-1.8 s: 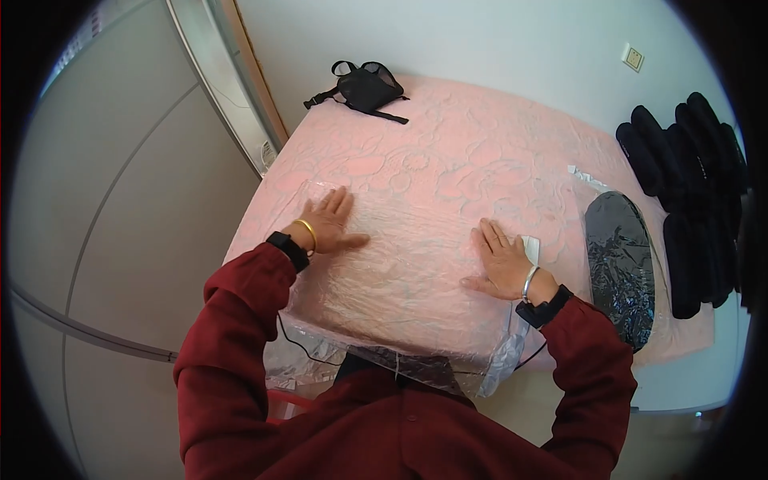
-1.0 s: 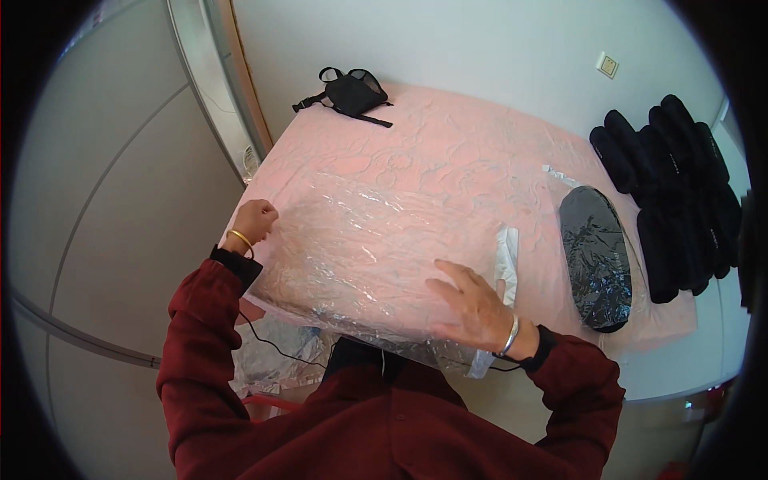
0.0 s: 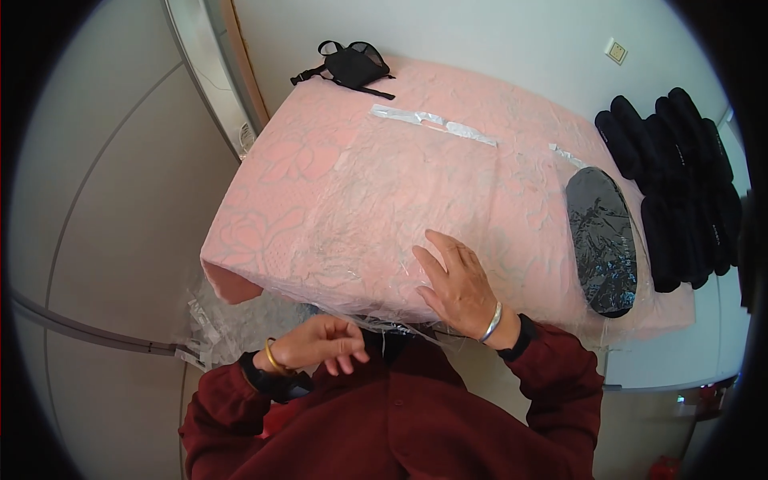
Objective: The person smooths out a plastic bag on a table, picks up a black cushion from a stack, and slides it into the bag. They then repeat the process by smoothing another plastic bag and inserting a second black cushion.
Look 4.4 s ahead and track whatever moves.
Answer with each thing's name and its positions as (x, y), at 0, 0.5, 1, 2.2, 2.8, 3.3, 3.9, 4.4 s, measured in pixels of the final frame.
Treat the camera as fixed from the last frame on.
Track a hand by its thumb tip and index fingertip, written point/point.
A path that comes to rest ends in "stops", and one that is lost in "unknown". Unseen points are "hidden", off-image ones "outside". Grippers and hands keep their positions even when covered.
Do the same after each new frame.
clear plastic bag with white handle: (402, 216) (415, 213) (417, 208) (407, 190) (431, 197) stops
left hand: (358, 347)/(361, 350) (363, 321)/(369, 306) (377, 302)/(373, 263) (370, 262)/(350, 216) (361, 295)/(350, 262) (332, 298)/(324, 280) (323, 279)/(325, 271) (373, 283)/(374, 260)
right hand: (422, 292)/(420, 251) (419, 325)/(427, 286) (418, 332)/(431, 287) (409, 312)/(426, 261) (450, 304)/(456, 251) (447, 297)/(448, 254) (568, 333)/(582, 321) (658, 294)/(668, 306)

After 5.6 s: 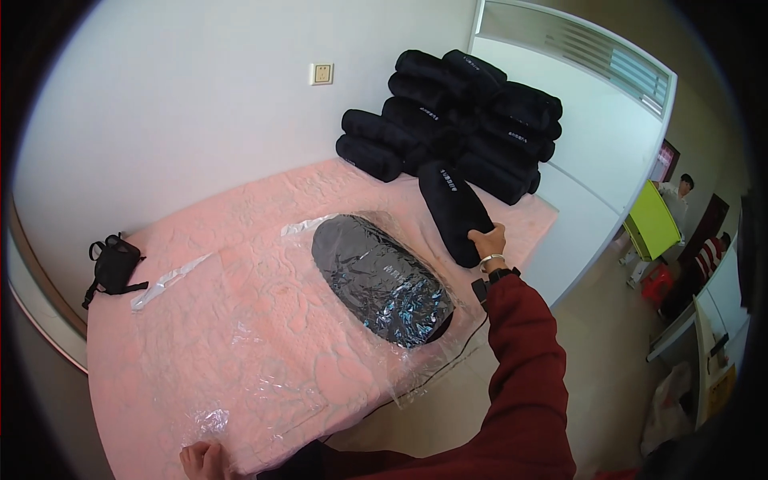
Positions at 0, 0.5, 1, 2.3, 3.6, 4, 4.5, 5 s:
clear plastic bag with white handle: (222, 354) (222, 354) (222, 354) (221, 350) (211, 354) (209, 346) (206, 356) (207, 408)
black cushion with white lettering: (456, 212) (377, 221) (186, 467) (130, 452) outside outside outside (184, 452)
left hand: (231, 463)/(216, 445) outside/(204, 456) unknown
right hand: (465, 232)/(488, 221) (438, 272)/(452, 210) (242, 452)/(178, 410) (289, 396)/(278, 391) (241, 397)/(253, 394) (222, 417)/(232, 415) (201, 461)/(205, 460) outside

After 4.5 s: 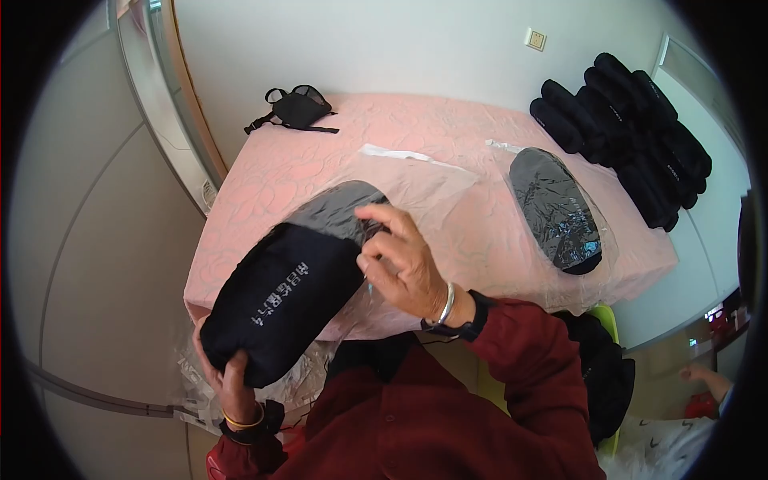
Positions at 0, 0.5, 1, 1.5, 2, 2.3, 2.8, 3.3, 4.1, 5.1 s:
clear plastic bag with white handle: (390, 198) (355, 243) (361, 266) (369, 265) (370, 227) (374, 255) (351, 259) (354, 259) (404, 218) (490, 209)
black cushion with white lettering: (294, 282) (339, 251) (354, 265) (367, 259) (362, 245) (366, 245) (347, 248) (348, 250) (404, 212) (504, 203)
left hand: (237, 354)/(211, 315) (292, 325)/(262, 284) (295, 310)/(281, 272) (314, 316)/(306, 286) (378, 311)/(369, 245) (333, 311)/(314, 228) (305, 322)/(255, 240) (288, 317)/(250, 246) (373, 312)/(360, 262) (463, 298)/(467, 263)
right hand: (365, 259)/(372, 259) (340, 355)/(348, 349) (372, 277)/(372, 213) (392, 310)/(378, 231) (354, 290)/(352, 215) (402, 286)/(386, 212) (413, 282)/(399, 216) (424, 307)/(426, 286) (411, 283)/(425, 237) (546, 260)/(551, 247)

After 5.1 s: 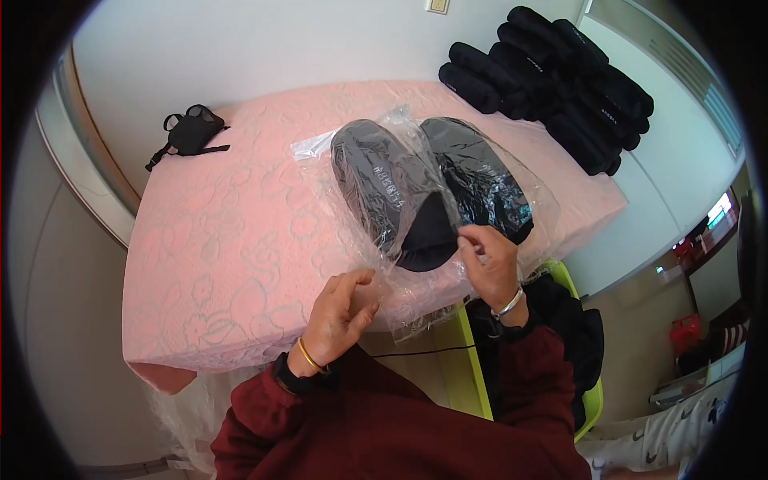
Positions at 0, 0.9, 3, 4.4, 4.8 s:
clear plastic bag with white handle: (378, 204) (395, 176) (404, 188) stops
black cushion with white lettering: (391, 194) (403, 176) (401, 187) stops
clear plastic bag with white handle: hidden hidden hidden (194, 256) (204, 270)
left hand: (372, 305)/(367, 267) (292, 366)/(289, 359) (70, 391)/(80, 383) (197, 359)/(213, 363) (230, 351)/(243, 353)
right hand: (462, 244)/(466, 227) (449, 222)/(422, 183) (322, 318)/(311, 300) (328, 261)/(338, 227) (301, 332)/(295, 295)

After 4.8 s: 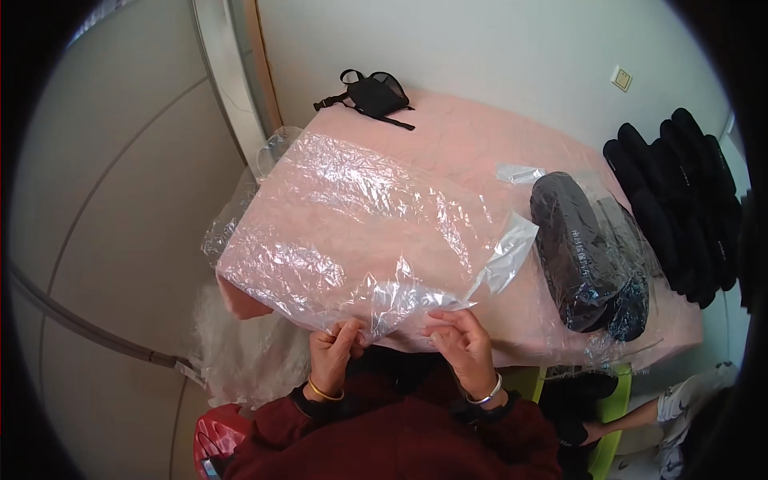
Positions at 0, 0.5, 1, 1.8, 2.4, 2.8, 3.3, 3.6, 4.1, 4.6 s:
clear plastic bag with white handle: (366, 234) (397, 245) (384, 269) (375, 249) (364, 252) (372, 252) (378, 238) (374, 249) (378, 245) (376, 236)
left hand: (350, 319)/(361, 327) (331, 300)/(340, 299) (278, 269)/(291, 267) (285, 284)/(288, 294) (449, 335)/(448, 294) (311, 293)/(285, 242) (310, 305)/(299, 275) (369, 338)/(372, 324) (292, 291)/(292, 276) (372, 353)/(364, 289)
right hand: (438, 336)/(444, 300) (478, 311)/(474, 313) (492, 339)/(485, 342) (451, 344)/(470, 299) (436, 344)/(454, 289) (452, 354)/(463, 292) (442, 341)/(464, 296) (399, 362)/(416, 314) (446, 342)/(457, 302) (424, 348)/(443, 291)

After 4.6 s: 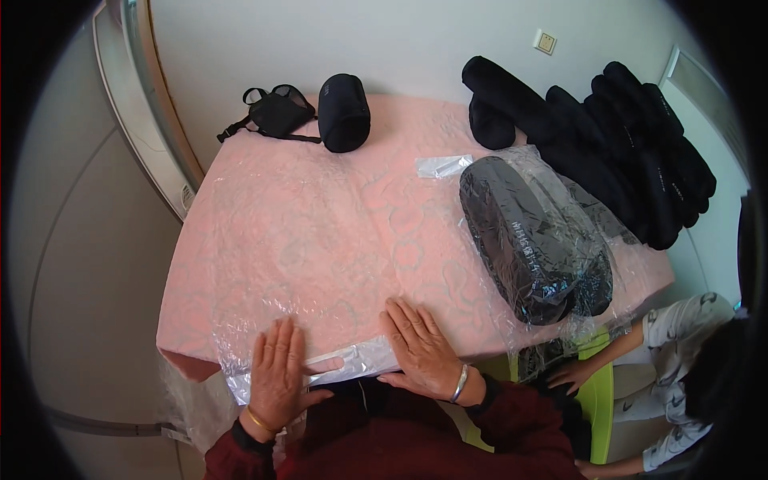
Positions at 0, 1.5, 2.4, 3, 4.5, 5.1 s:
clear plastic bag with white handle: (306, 264) (302, 253) (302, 253) (302, 253) (310, 286) (310, 273)
black cushion with white lettering: (344, 113) (344, 113) (375, 102) (455, 100) (452, 115) (452, 115)
left hand: (329, 391)/(301, 331) (293, 355)/(267, 314) (303, 372)/(275, 326) (304, 363)/(278, 317) (265, 389)/(269, 376) (373, 384)/(362, 330)
right hand: (380, 375)/(383, 315) (327, 312)/(315, 264) (386, 126)/(388, 95) (425, 144)/(426, 134) (399, 376)/(405, 334) (366, 377)/(361, 313)

